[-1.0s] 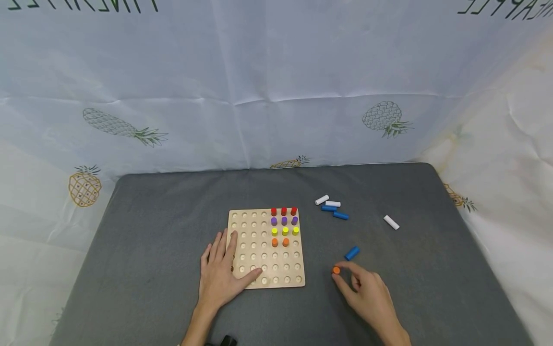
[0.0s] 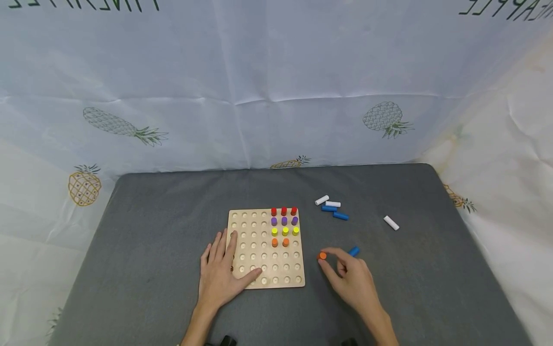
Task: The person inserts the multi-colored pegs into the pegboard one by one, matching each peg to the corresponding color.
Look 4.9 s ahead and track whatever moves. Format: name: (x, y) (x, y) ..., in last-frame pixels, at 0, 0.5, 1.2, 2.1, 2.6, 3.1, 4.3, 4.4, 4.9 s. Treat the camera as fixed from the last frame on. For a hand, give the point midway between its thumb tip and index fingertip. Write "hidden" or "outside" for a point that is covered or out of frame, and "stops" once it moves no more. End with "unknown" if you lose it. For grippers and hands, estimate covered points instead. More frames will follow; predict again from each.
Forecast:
orange peg: (322, 256) (310, 248) (298, 243) stops
right hand: (321, 263) (308, 252) (295, 247) (294, 246) (294, 246) (295, 247) (319, 254) (323, 255) (341, 261)

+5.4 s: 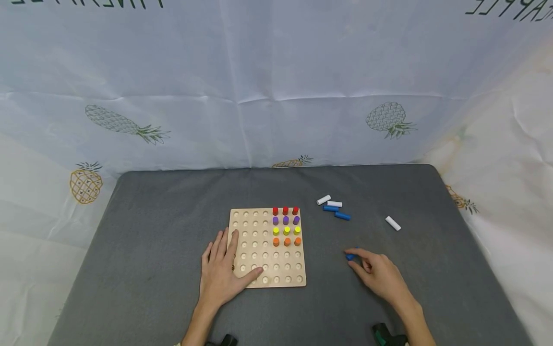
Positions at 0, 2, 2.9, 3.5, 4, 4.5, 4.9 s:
blue peg: (351, 257) (342, 249) (322, 246) (302, 248) (285, 252) (278, 254) (277, 254)
right hand: (346, 262) (342, 254) (322, 251) (302, 253) (282, 257) (275, 258) (274, 259)

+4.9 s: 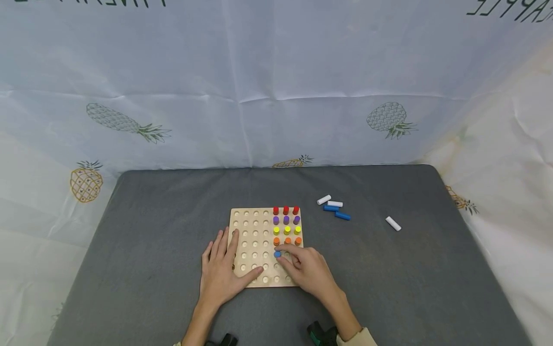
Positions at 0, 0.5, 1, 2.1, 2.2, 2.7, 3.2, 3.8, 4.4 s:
right hand: (275, 259) (275, 259) (280, 255) (324, 226) (326, 224) (336, 217) (338, 216) (335, 219) (333, 220)

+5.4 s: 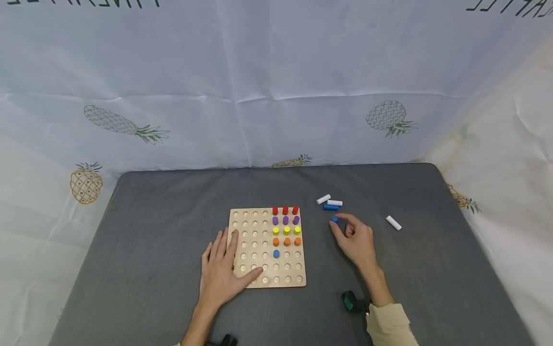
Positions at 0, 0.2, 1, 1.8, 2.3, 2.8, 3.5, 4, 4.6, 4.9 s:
blue peg: (334, 219) (334, 219) (320, 233) (304, 244) (290, 250) (288, 252) stops
right hand: (334, 222) (333, 222) (318, 237) (301, 249) (287, 255) (283, 257) (284, 257) (287, 255) (305, 244) (313, 235)

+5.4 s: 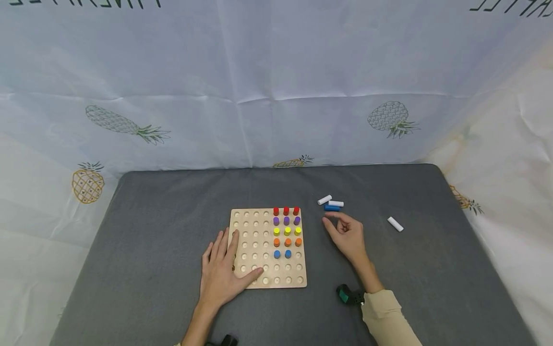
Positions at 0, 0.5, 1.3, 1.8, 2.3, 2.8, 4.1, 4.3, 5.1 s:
blue peg: (332, 209) (330, 208) (331, 212) (330, 215) (330, 218) (326, 221) (300, 249) (300, 251) (299, 255)
right hand: (325, 220) (326, 212) (326, 211) (325, 213) (325, 217) (324, 225) (299, 254) (298, 256) (298, 260)

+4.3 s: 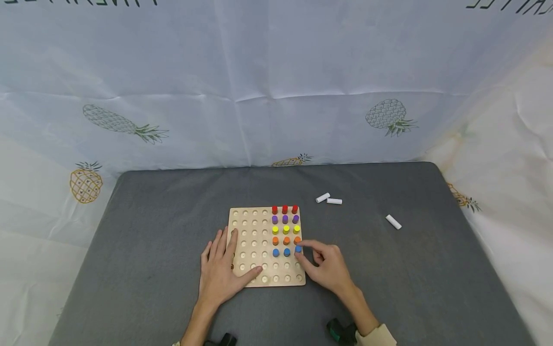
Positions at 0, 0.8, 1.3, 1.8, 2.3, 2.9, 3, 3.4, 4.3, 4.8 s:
right hand: (296, 255) (296, 258) (296, 256) (304, 247) (317, 226) (320, 204) (319, 203) (318, 201) (318, 202) (320, 206)

